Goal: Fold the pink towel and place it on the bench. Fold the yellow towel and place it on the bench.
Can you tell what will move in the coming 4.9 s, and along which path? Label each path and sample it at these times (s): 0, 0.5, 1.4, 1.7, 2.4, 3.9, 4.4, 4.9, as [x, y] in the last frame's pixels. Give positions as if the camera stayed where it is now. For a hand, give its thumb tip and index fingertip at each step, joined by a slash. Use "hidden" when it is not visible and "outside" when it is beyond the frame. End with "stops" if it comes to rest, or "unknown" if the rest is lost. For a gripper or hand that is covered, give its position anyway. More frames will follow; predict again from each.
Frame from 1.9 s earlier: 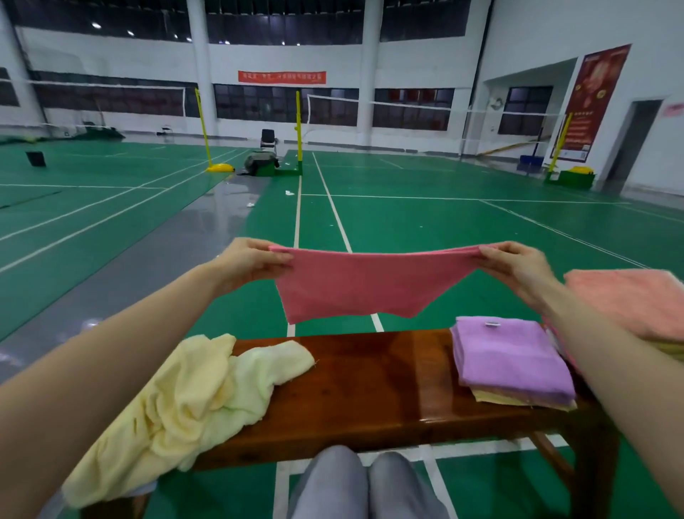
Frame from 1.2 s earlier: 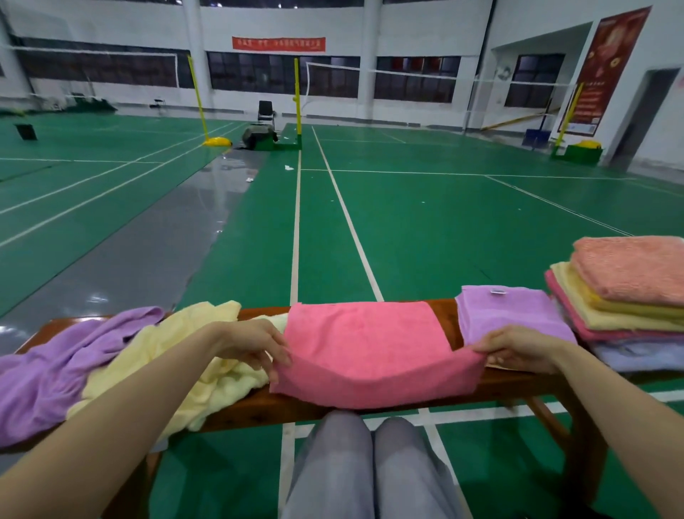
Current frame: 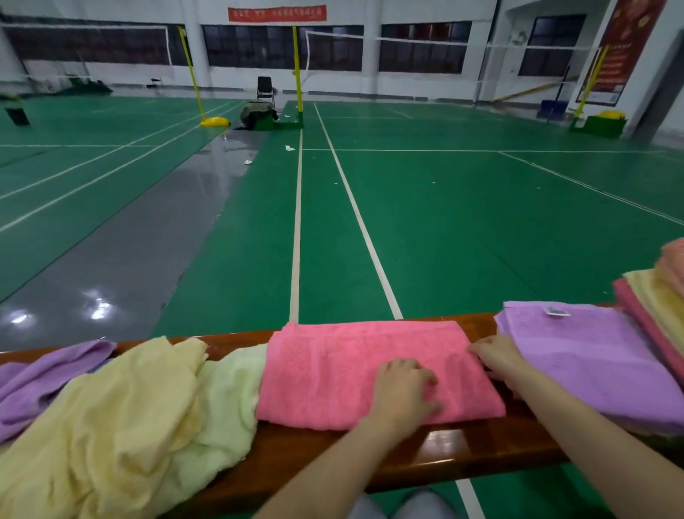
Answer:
pink towel: [369, 372] [374, 375] [310, 389] [303, 383] [320, 377] [618, 332] [575, 346] [590, 353]
left hand: [439, 396]/[435, 375] [478, 396]/[489, 370] [270, 384]/[276, 380] [262, 369]/[259, 378] [303, 333]/[287, 337] [540, 308]/[527, 297] [527, 339]/[521, 319] [251, 409]/[227, 368]
right hand: [469, 349]/[467, 356] [462, 332]/[450, 331] [300, 326]/[296, 329] [349, 327]/[342, 322] [358, 364]/[375, 381] [628, 306]/[632, 301] [584, 343]/[585, 320] [333, 392]/[337, 371]

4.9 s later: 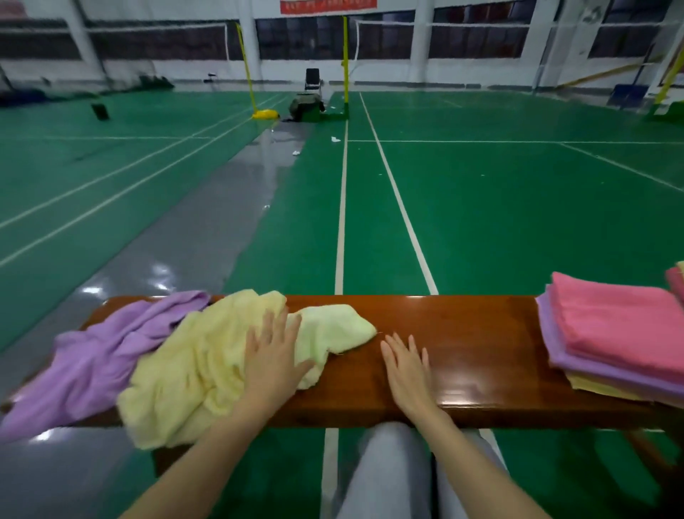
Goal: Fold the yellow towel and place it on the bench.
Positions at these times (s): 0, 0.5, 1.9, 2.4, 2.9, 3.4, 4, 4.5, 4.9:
pale yellow-green towel: [326, 334] [343, 336] [357, 364] [353, 360] [382, 357] [388, 357] [397, 335] [393, 263] [421, 266]
left hand: [320, 346]/[300, 316] [335, 360]/[334, 344] [321, 332]/[316, 311] [327, 300]/[309, 296] [376, 415]/[367, 382] [358, 408]/[368, 381] [316, 316]/[313, 327] [301, 188]/[299, 193] [321, 195]/[316, 209]
right hand: [384, 342]/[386, 330] [384, 338]/[382, 325] [422, 335]/[438, 335] [430, 336]/[448, 333] [475, 334]/[489, 333] [486, 335]/[480, 320] [490, 330]/[482, 315] [524, 242]/[518, 233] [582, 216]/[551, 213]

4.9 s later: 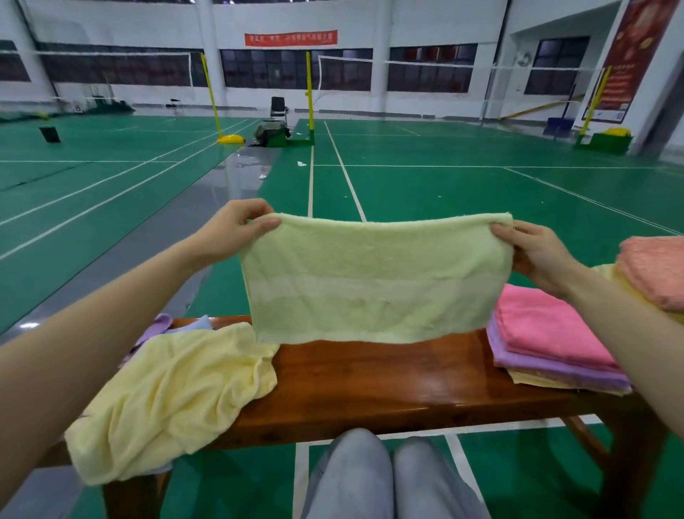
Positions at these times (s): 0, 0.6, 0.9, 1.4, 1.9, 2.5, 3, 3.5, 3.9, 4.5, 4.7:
pale yellow-green towel: [374, 278] [382, 359] [390, 363] [365, 344] [312, 352] [320, 353] [424, 313] [580, 309] [570, 313] [528, 312] [528, 312]
yellow towel: [176, 396] [176, 396] [176, 396] [176, 396] [176, 396] [176, 396] [176, 396] [176, 396] [176, 396] [176, 396] [161, 395]
left hand: [281, 216]/[277, 229] [292, 305]/[301, 302] [388, 334]/[396, 333] [427, 315]/[420, 317] [288, 341]/[278, 337] [311, 326]/[298, 343] [380, 285]/[396, 294] [521, 272]/[491, 253] [549, 323]/[548, 307] [343, 346]/[348, 328] [250, 370]/[231, 335]
right hand: [498, 230]/[481, 228] [457, 316]/[468, 314] [458, 319]/[466, 326] [411, 308]/[415, 309] [311, 346]/[324, 355] [338, 329]/[366, 348] [446, 298]/[445, 301] [607, 299]/[622, 281] [577, 319]/[569, 303] [416, 313]/[418, 310] [325, 347]/[331, 338]

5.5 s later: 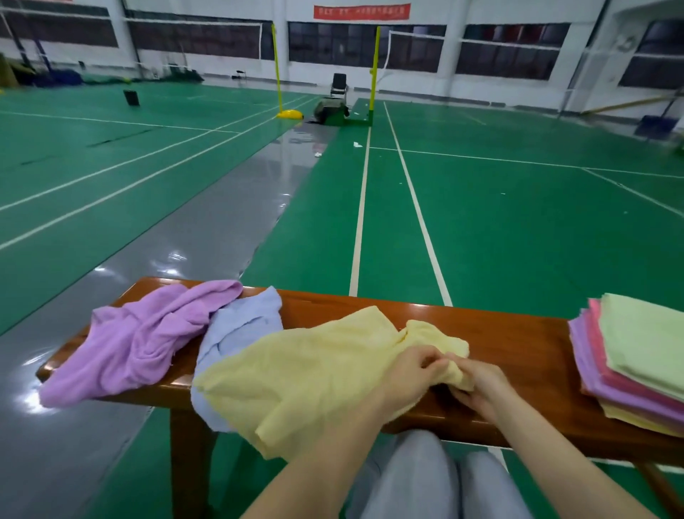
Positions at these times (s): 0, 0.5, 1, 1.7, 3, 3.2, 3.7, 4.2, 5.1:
yellow towel: [326, 380] [403, 389] [411, 388] [402, 355] [379, 296] [399, 273] [446, 205] [449, 192] [430, 369]
left hand: [445, 361]/[449, 368] [356, 363]/[336, 338] [401, 318]/[378, 327] [386, 245]/[385, 254] [308, 136]/[309, 140] [314, 133]/[319, 129] [348, 97]/[351, 92] [359, 82]/[359, 71] [331, 388]/[333, 380]
right hand: [444, 358]/[448, 360] [511, 342]/[516, 340] [494, 315]/[487, 317] [500, 290]/[493, 299] [526, 218]/[530, 221] [560, 163]/[561, 169] [625, 119]/[637, 129] [610, 112]/[615, 113] [544, 433]/[534, 428]

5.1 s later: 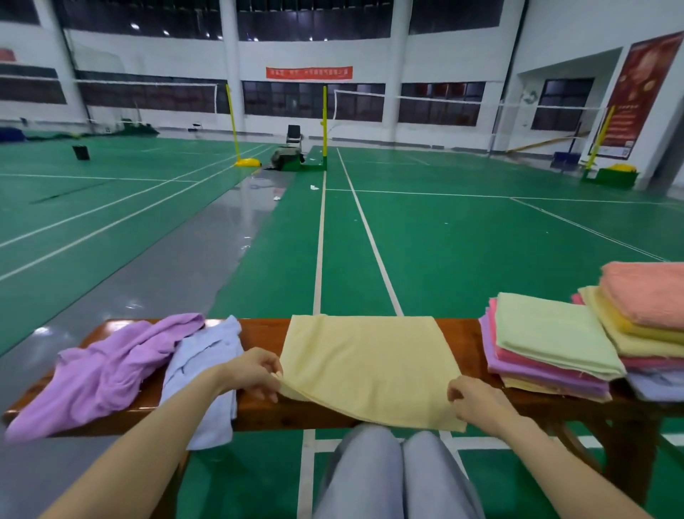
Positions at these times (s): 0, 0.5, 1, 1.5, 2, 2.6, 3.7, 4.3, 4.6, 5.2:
yellow towel: [369, 366] [372, 365] [370, 363] [371, 359] [367, 379] [355, 345] [336, 342] [313, 342] [311, 348] [383, 308]
left hand: [283, 385]/[284, 378] [288, 368]/[290, 363] [282, 374]/[283, 369] [275, 379]/[274, 376] [285, 378]/[287, 378] [279, 316]/[275, 320] [299, 331]/[305, 336] [288, 335]/[279, 325] [283, 334]/[258, 335] [353, 298]/[354, 300]
right hand: [456, 402]/[449, 400] [450, 402]/[477, 417] [459, 409]/[455, 399] [484, 401]/[482, 394] [507, 377]/[506, 377] [422, 319]/[425, 315] [386, 306]/[389, 303] [269, 382]/[273, 355] [352, 330]/[360, 339] [404, 297]/[408, 306]

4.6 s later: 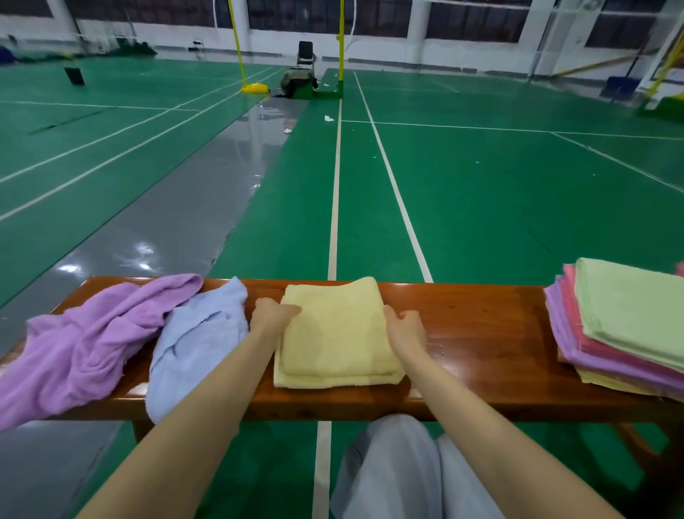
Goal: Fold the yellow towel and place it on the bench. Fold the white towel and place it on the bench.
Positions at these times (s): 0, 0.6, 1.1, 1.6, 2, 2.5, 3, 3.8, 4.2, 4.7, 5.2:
yellow towel: [337, 334] [535, 298] outside outside outside outside outside stops
bluish-white towel: [198, 345] [198, 345] [198, 345] [198, 345] [198, 345] [198, 345] [198, 345] [226, 361] [305, 362] [307, 365] [330, 349]
left hand: [298, 303]/[268, 302] [392, 267]/[392, 269] [598, 284]/[559, 265] [640, 315]/[631, 293] [639, 315]/[630, 294] [572, 295]/[560, 275] [253, 292]/[265, 280] [219, 362]/[194, 329] [290, 363]/[285, 324] [305, 348]/[316, 293] [328, 306]/[321, 318]
right hand: [386, 304]/[394, 313] [465, 270]/[465, 278] outside [657, 309]/[652, 289] [653, 308]/[649, 288] [640, 277]/[636, 267] [310, 279]/[314, 294] [243, 360]/[259, 339] [326, 354]/[326, 337] [344, 387]/[350, 388] [374, 327]/[377, 325]

